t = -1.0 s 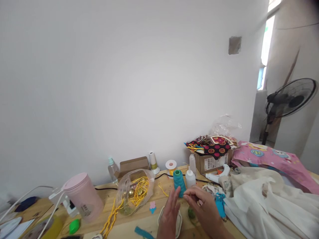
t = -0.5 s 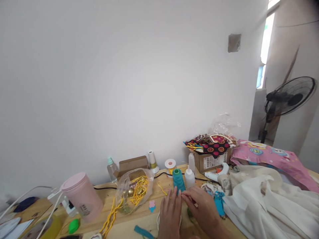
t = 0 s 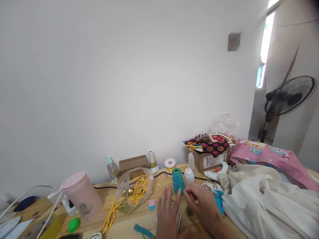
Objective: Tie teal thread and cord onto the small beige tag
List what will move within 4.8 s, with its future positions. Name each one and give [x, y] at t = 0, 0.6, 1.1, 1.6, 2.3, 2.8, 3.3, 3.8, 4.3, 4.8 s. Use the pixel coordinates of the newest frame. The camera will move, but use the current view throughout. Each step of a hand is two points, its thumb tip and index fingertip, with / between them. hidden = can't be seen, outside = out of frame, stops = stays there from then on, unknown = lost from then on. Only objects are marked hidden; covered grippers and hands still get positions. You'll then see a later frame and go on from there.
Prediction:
thin teal thread with needle: [183, 192] [184, 194] [182, 193] [180, 195] [186, 189] [182, 200] [180, 220] [178, 208] [177, 198] [177, 197]
left hand: [192, 223]/[179, 190] [193, 228]/[182, 194] [183, 211]/[177, 186] [177, 214]/[178, 189] [163, 209]/[182, 189] [146, 199]/[169, 186] [157, 202]/[156, 202] [182, 214]/[182, 214] [161, 197]/[164, 208] [174, 238]/[169, 202]
right hand: [186, 191]/[185, 198] [185, 193]/[185, 201] [184, 191]/[182, 198] [182, 195]/[180, 201] [188, 188]/[188, 196] [184, 195]/[181, 210] [185, 221]/[183, 226] [176, 212]/[179, 220] [189, 189]/[193, 212] [177, 201]/[175, 200]

